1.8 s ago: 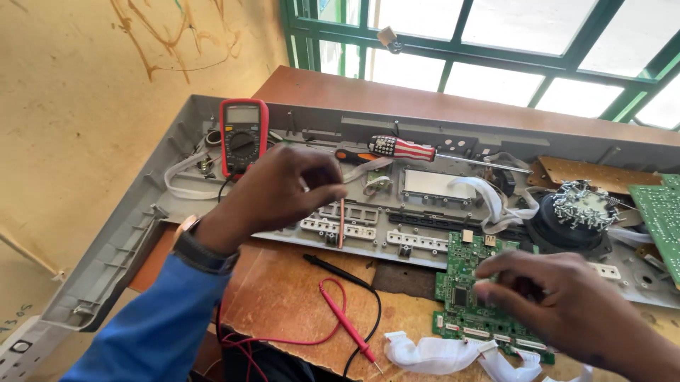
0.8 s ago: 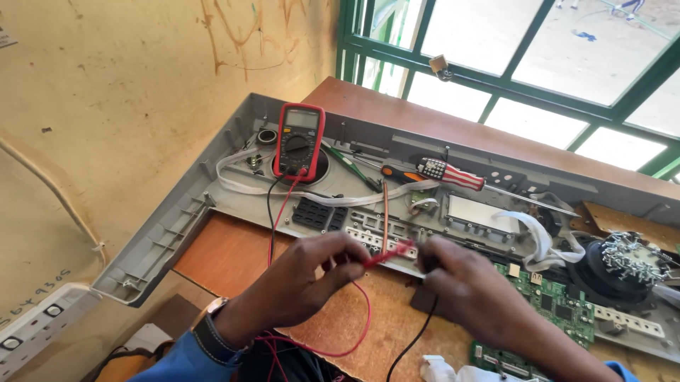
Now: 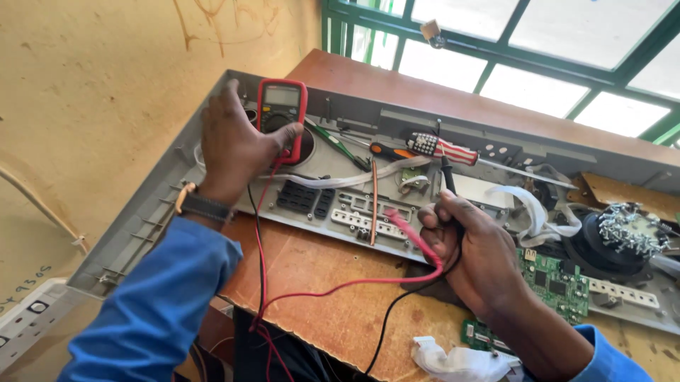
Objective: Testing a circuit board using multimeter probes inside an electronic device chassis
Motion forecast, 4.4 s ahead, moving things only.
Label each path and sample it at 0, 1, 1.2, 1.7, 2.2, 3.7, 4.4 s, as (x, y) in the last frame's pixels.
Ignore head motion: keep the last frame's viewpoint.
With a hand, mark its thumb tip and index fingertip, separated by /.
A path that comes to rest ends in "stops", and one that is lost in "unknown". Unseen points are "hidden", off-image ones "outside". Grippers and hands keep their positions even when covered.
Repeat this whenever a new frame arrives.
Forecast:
red digital multimeter: (280, 120) (344, 145) (347, 156) (349, 164) stops
red test probe: (412, 236) (371, 267) (377, 270) (409, 224) (404, 223) (412, 211) (469, 227)
black test probe: (449, 183) (364, 258) (370, 255) (433, 200) (437, 199) (457, 194) (512, 196)
left hand: (299, 127)/(233, 81) (371, 164)/(334, 134) (373, 176)/(339, 143) (348, 141)/(355, 157) (336, 149)/(356, 152) (329, 150)/(349, 160) (437, 252)/(459, 208)
right hand: (442, 196)/(443, 210) (394, 278)/(394, 279) (403, 293)/(403, 282) (416, 248)/(432, 245) (422, 241)/(443, 239) (428, 234)/(455, 231) (478, 241)/(519, 241)

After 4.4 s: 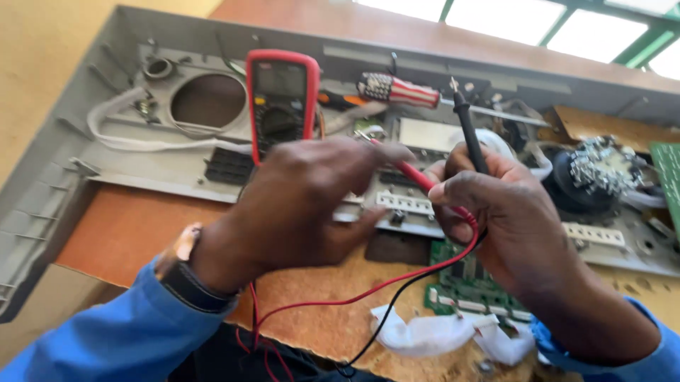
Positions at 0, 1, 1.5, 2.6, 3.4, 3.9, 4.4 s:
red test probe: (422, 180) (465, 217) (468, 230) (456, 254) (464, 237) (456, 251) (452, 246)
black test probe: (471, 138) (541, 220) (564, 205) (541, 256) (571, 244) (559, 272) (550, 275)
left hand: (387, 214)/(407, 158) (487, 227)/(473, 217) (493, 250)/(476, 238) (484, 270)/(478, 249) (494, 252)/(495, 234) (484, 257)/(481, 249) (482, 249)/(481, 243)
right hand: (434, 196)/(480, 191) (544, 207)/(508, 197) (557, 206)/(535, 221) (495, 232)/(494, 236) (519, 235)/(531, 219) (515, 255)/(511, 245) (508, 258)/(505, 246)

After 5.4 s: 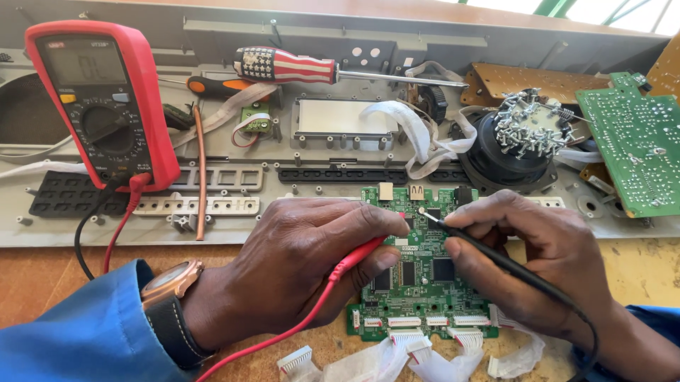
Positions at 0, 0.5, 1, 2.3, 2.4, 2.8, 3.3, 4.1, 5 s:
red test probe: (367, 249) (371, 252) (372, 250) (353, 246) (351, 252) stops
black test probe: (495, 258) (495, 253) (495, 257) (484, 261) (482, 260) (483, 255) (492, 244) stops
left hand: (393, 256)/(402, 234) (393, 260)/(409, 234) (396, 257)/(410, 234) (387, 242)/(387, 236) (389, 245)/(389, 241) (389, 244)/(389, 240) (388, 244)/(389, 241) (387, 244)/(389, 243) (385, 243)/(385, 250)
right hand: (452, 245)/(448, 228) (452, 239)/(448, 225) (450, 241)/(446, 228) (446, 253)/(443, 231) (443, 252)/(439, 231) (444, 248)/(441, 224) (454, 234)/(450, 210) stops

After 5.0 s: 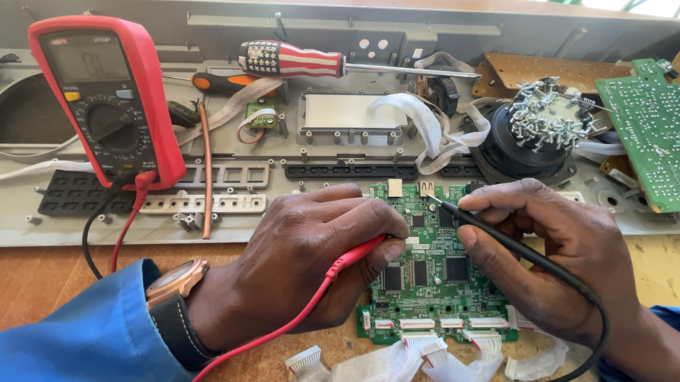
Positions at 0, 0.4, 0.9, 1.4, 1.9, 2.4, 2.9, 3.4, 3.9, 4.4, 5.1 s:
red test probe: (361, 250) (362, 250) (364, 249) (367, 258) (366, 258) (367, 252) (364, 235) (370, 236) (366, 239) (378, 287) (390, 284)
black test probe: (506, 242) (506, 242) (508, 240) (507, 242) (486, 230) (482, 232) (483, 233) (486, 230) (501, 224) (574, 248) (564, 266)
green circuit board with chips and USB ports: (432, 263) (432, 263) (432, 263) (432, 263) (432, 263) (432, 263) (432, 263) (440, 277) stops
left hand: (395, 240)/(395, 247) (395, 240)/(397, 244) (395, 239)/(397, 241) (398, 245)/(397, 243) (399, 244)/(400, 245) (405, 245)/(402, 242) (397, 234)/(401, 226) (402, 244)/(409, 228) (402, 248)/(409, 231) (412, 294)/(424, 282) (416, 297)/(435, 272)
right hand: (465, 231)/(462, 209) (465, 233)/(461, 208) (464, 230)/(462, 205) (464, 232)/(461, 209) (459, 243)/(440, 199) (460, 239)/(434, 198) (458, 243)/(434, 200) (462, 241)/(440, 196) (470, 234)/(458, 193) (529, 241)/(514, 229) (507, 270)/(494, 253)

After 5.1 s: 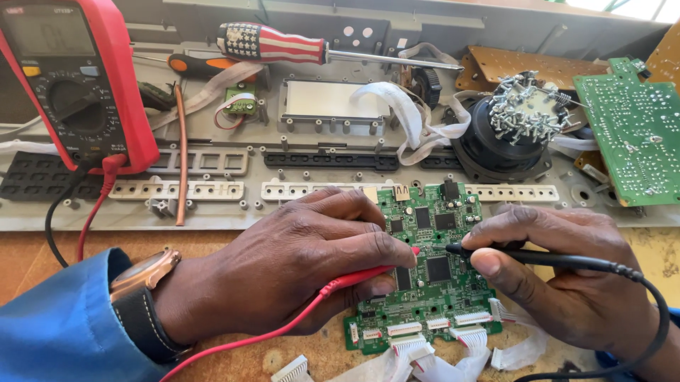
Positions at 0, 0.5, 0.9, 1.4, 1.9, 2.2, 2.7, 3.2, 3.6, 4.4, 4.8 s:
red test probe: (367, 274) (366, 272) (365, 271) (365, 276) (356, 260) stops
black test probe: (537, 258) (530, 252) (528, 243) (528, 247) (532, 245) (525, 236) (521, 242) (520, 242) (525, 238) (561, 224) (556, 221)
left hand: (392, 286)/(411, 262) (392, 282)/(409, 263) (392, 281)/(410, 259) (391, 281)/(407, 262) (385, 266)/(399, 241) (385, 256)/(399, 236) (386, 254)/(399, 237) (385, 254)/(400, 236) (385, 258)/(400, 235) (386, 262)/(399, 242) (385, 259)/(400, 242)
right hand: (483, 261)/(472, 244) (479, 254)/(464, 245) (477, 246)/(463, 246) (475, 250)/(463, 244) (486, 242)/(474, 230) (486, 233)/(470, 216) (484, 242)/(466, 223) (486, 238)/(468, 220) (490, 235)/(472, 219) (513, 201)/(497, 208) (509, 201)/(496, 218)

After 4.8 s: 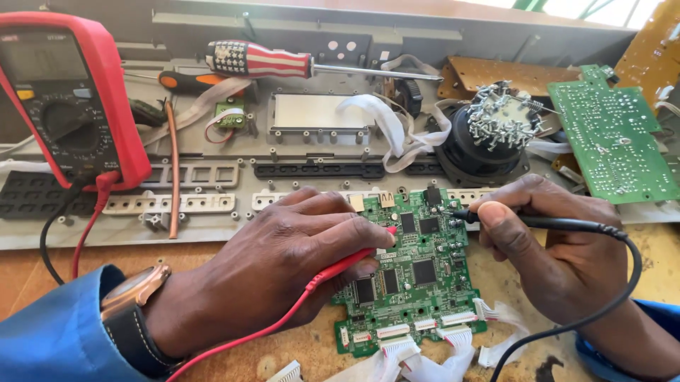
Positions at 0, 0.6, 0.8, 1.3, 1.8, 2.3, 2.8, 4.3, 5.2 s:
red test probe: (347, 261) (346, 264) (346, 263) (347, 263) (351, 262) (315, 201) (313, 167) (288, 270) (289, 312)
black test probe: (533, 222) (537, 221) (535, 221) (534, 219) (533, 216) (512, 206) (533, 201) (437, 243) (438, 252)
green circuit board with chips and USB ports: (405, 268) (405, 268) (405, 268) (405, 268) (405, 268) (401, 270) (391, 240) (388, 251) (388, 251)
left hand: (372, 263)/(386, 247) (368, 259)/(386, 245) (370, 262)/(385, 243) (369, 258)/(386, 243) (372, 265)/(386, 243) (342, 201)/(354, 175) (350, 210)/(344, 161) (322, 276)/(311, 263) (330, 294)/(306, 282)
right hand: (489, 204)/(479, 220) (489, 202)/(478, 213) (488, 203)/(479, 217) (487, 203)/(476, 215) (491, 198)/(476, 206) (451, 236)/(474, 212) (467, 216)/(498, 183) (402, 248)/(401, 224) (401, 254)/(397, 233)

